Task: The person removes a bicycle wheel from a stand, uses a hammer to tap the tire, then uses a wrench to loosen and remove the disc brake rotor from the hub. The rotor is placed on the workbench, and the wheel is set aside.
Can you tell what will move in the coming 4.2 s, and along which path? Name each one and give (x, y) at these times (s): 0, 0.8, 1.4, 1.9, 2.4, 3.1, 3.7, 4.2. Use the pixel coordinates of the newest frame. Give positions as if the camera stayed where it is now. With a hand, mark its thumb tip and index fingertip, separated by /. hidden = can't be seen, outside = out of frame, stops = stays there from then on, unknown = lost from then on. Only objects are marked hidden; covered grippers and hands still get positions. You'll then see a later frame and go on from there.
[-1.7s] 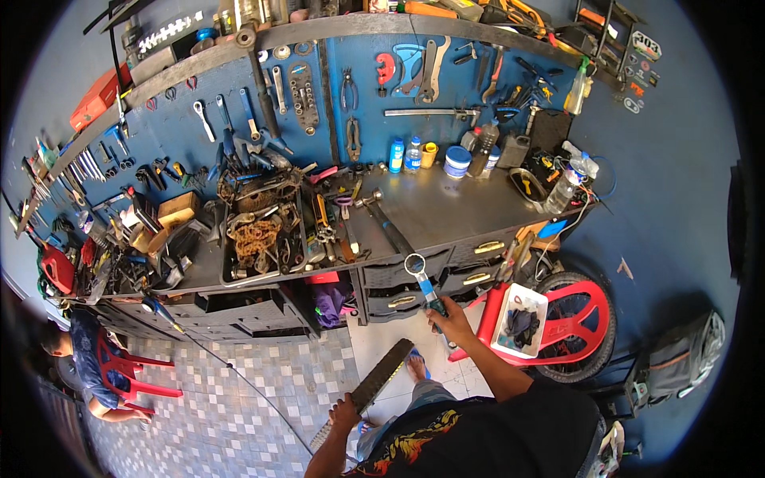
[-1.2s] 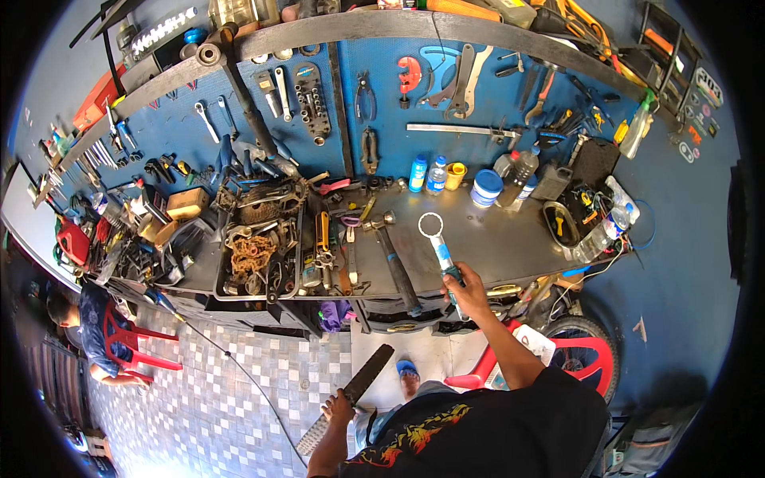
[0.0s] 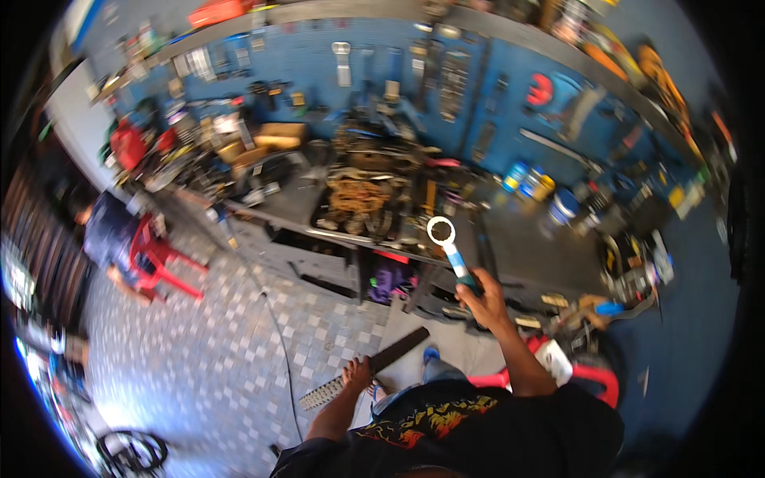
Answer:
bicycle wheel with knobby black tire: (365, 368) (370, 306) stops
ring wrench with blue and teal handle: (458, 263) (497, 193) (312, 258) (283, 217) (388, 60) (395, 64) (385, 64) (385, 64)
left hand: (368, 374)/(366, 358) (375, 307)/(368, 289) (319, 299)/(330, 292) (282, 266)/(274, 253) (246, 260)/(244, 248) (237, 245)/(237, 239) (235, 246)/(236, 245) (169, 115)/(170, 115)
right hand: (460, 286)/(464, 276) (490, 217)/(484, 202) (320, 263)/(297, 261) (266, 231)/(279, 215) (390, 72)/(407, 58) (397, 67)/(414, 56) (395, 67)/(431, 58) (324, 96)/(339, 82)

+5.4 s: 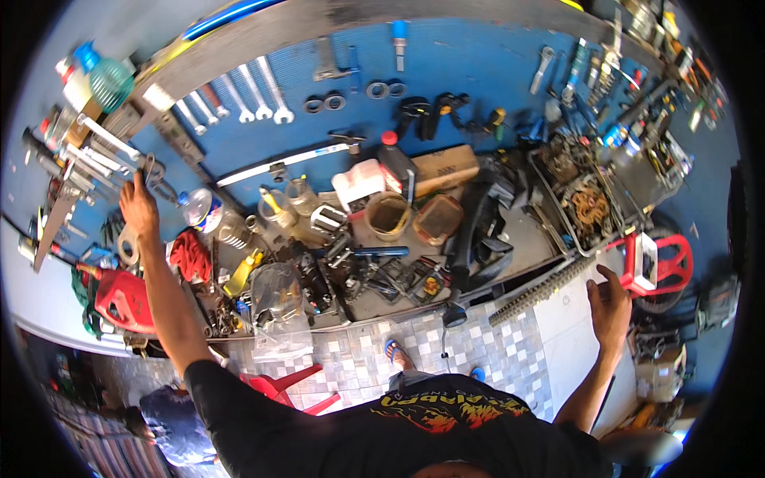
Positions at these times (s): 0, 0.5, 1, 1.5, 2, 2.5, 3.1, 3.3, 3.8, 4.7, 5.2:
bicycle wheel with knobby black tire: (544, 290) (544, 290) (544, 290) (555, 284) (559, 300) (595, 334) (603, 352) (603, 352) (597, 365) stops
flat steel lockring wrench with dark blue handle: (153, 179) (593, 351) (645, 378) (643, 347) (656, 331) (643, 292) (599, 340) (598, 344) stops
disc brake rotor: hidden hidden (618, 301) (608, 311) (600, 318) (594, 323) (590, 350) stops
left hand: (140, 186)/(138, 170) (531, 340)/(548, 333) (614, 371)/(636, 360) (569, 280)/(565, 253) (575, 305)/(574, 285) (607, 349)/(610, 333) (630, 370)/(624, 361) (617, 358)/(610, 357) (586, 360)/(582, 358) stops
right hand: (592, 284)/(601, 267) (592, 338)/(578, 335) (635, 377)/(632, 375) (636, 364)/(636, 364) (656, 344)/(655, 343) (645, 305)/(643, 301) (606, 339)/(603, 338) (608, 340)/(604, 340) (608, 340)/(604, 340) (605, 336)/(606, 335) (604, 334)/(609, 335)

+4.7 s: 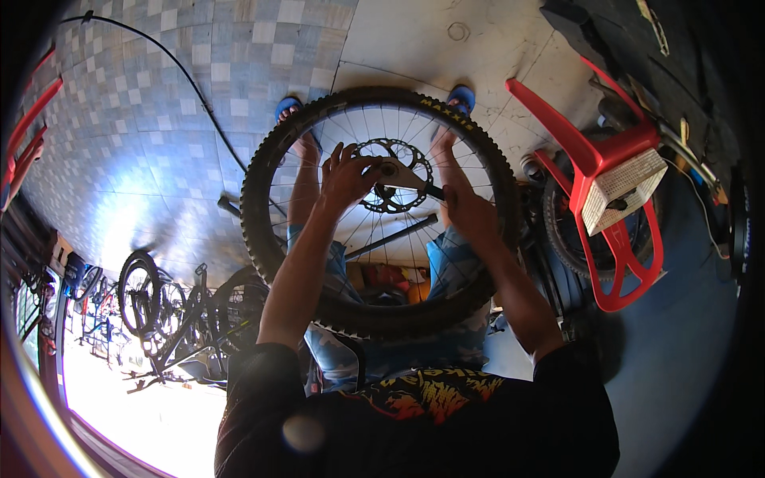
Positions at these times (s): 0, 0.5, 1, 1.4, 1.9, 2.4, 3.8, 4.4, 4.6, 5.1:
flat steel lockring wrench with dark blue handle: (411, 180) (412, 175) (418, 171) (402, 145) (416, 174) (416, 179) (415, 175) (419, 169) (421, 167) (414, 158)
left hand: (379, 174)/(378, 160) (378, 170)/(377, 156) (384, 162)/(380, 151) (356, 167)/(357, 158) (378, 166)/(335, 156) (380, 166)/(335, 157) (372, 163)/(371, 162) (361, 162)/(375, 152) (364, 163)/(380, 153) (378, 164)/(359, 175)
right hand: (446, 186)/(454, 183) (451, 178)/(459, 189) (458, 185)/(464, 184) (420, 113)/(433, 119) (455, 172)/(460, 163) (452, 179)/(461, 184) (454, 177)/(460, 184) (459, 177)/(467, 183) (459, 172)/(466, 180) (438, 132)/(448, 137)

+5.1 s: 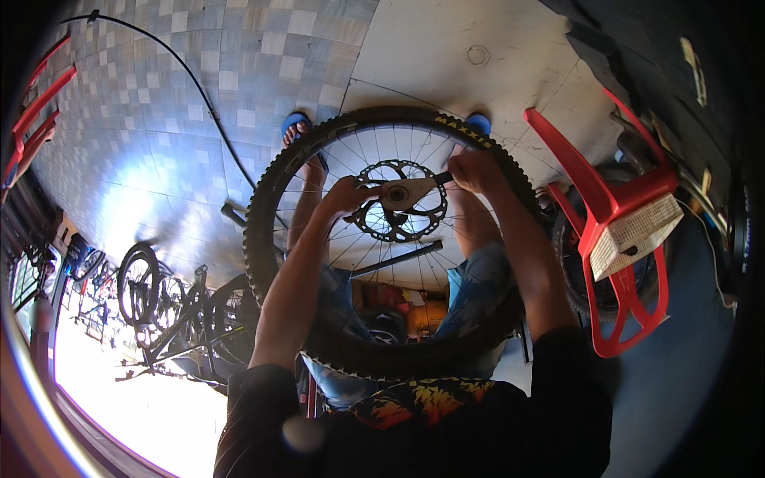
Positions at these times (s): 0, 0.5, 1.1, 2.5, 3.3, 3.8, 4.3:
flat steel lockring wrench with dark blue handle: (421, 188) (401, 140) (460, 171) (440, 167) (438, 165) stops
left hand: (382, 192)/(362, 201) (360, 172)/(343, 153) (392, 203)/(398, 189) (401, 203)/(389, 195) (400, 194)/(391, 179) (389, 198)/(390, 181) (394, 192)/(392, 183)
right hand: (449, 163)/(459, 168) (422, 103)/(437, 123) (491, 191)/(479, 207) (473, 198)/(466, 225) (473, 198)/(463, 210) (471, 200)/(465, 222) (462, 197)/(464, 202)

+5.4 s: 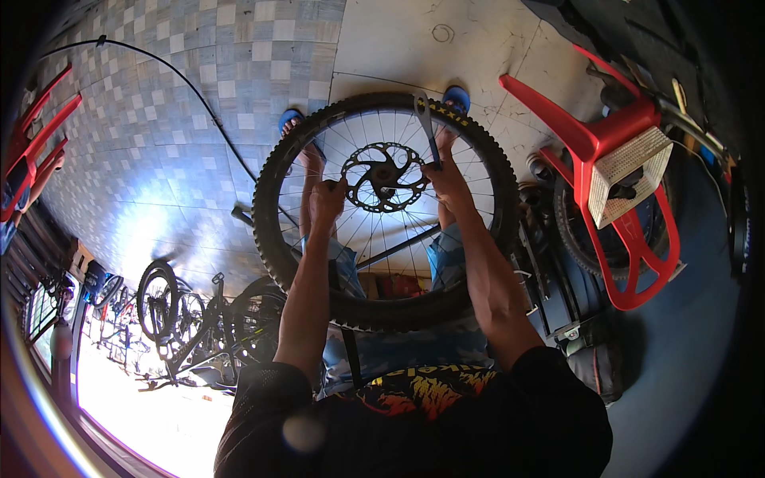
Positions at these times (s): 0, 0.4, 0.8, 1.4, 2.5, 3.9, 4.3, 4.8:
bicycle wheel with knobby black tire: (385, 212) (385, 212) (385, 212) (385, 212) (385, 212) (389, 217) (395, 198) (401, 145)
flat steel lockring wrench with dark blue handle: (429, 131) (436, 127) (438, 126) (440, 132) (445, 131) (579, 111) (666, 200) (726, 273)
disc brake rotor: (384, 177) (385, 177) (383, 178) (384, 178) (384, 175) (496, 144) (592, 190) (701, 283)
left hand: (344, 178)/(342, 189) (343, 180)/(341, 189) (342, 183)/(340, 190) (340, 182)/(344, 190) (338, 182)/(343, 188) (397, 263)/(388, 236) (381, 280)/(385, 256) (354, 194)/(357, 147)
right hand: (423, 167)/(442, 134) (423, 170)/(440, 139) (423, 171)/(443, 137) (424, 171)/(447, 137) (425, 169)/(435, 158) (520, 160)/(520, 156) (614, 227)/(612, 212) (693, 292)/(693, 281)

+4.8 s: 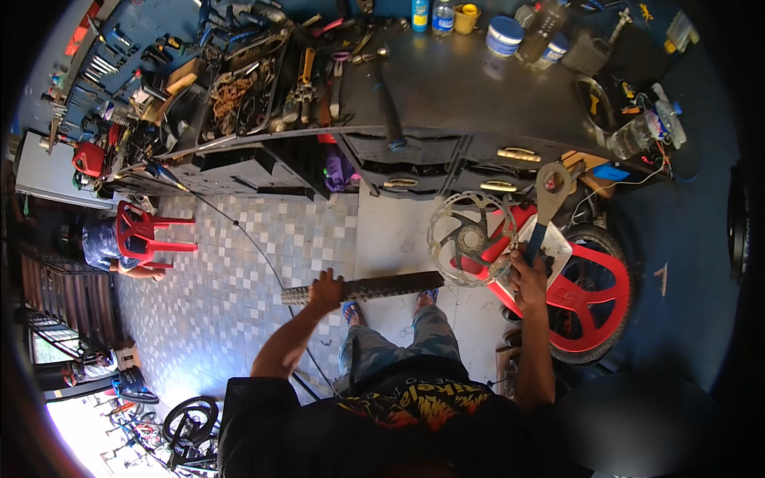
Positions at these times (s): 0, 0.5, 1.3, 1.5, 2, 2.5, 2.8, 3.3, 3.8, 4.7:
bicycle wheel with knobby black tire: (362, 288) (326, 234) (322, 208) (322, 202) stops
flat steel lockring wrench with dark blue handle: (544, 212) (564, 170) (462, 72) (461, 66) (493, 45) (491, 49) (465, 57) (372, 56) (369, 70) (373, 100)
disc brake rotor: (472, 239) (461, 190) (350, 122) (351, 117) (397, 87) (404, 95) (375, 103) (281, 91) (249, 61) (243, 51)
small metal lockring: hidden hidden hidden hidden (293, 149) (248, 106) (251, 90) hidden hidden hidden
left hand: (338, 299)/(339, 281) (289, 249)/(296, 227) (300, 203)/(305, 191) (308, 196)/(304, 181) (293, 153)/(297, 141) (241, 105)/(241, 100) (243, 86)/(243, 84) (236, 108)/(255, 105) (225, 83)/(230, 77) (210, 144)/(212, 142)
right hand: (515, 252)/(514, 249) (521, 212)/(519, 206) (401, 131)/(404, 128) (402, 123)/(408, 119) (453, 86)/(456, 84) (458, 89)/(459, 91) (429, 98)/(433, 99) (340, 93)/(346, 90) (336, 102)/(345, 104) (368, 133)/(383, 123)

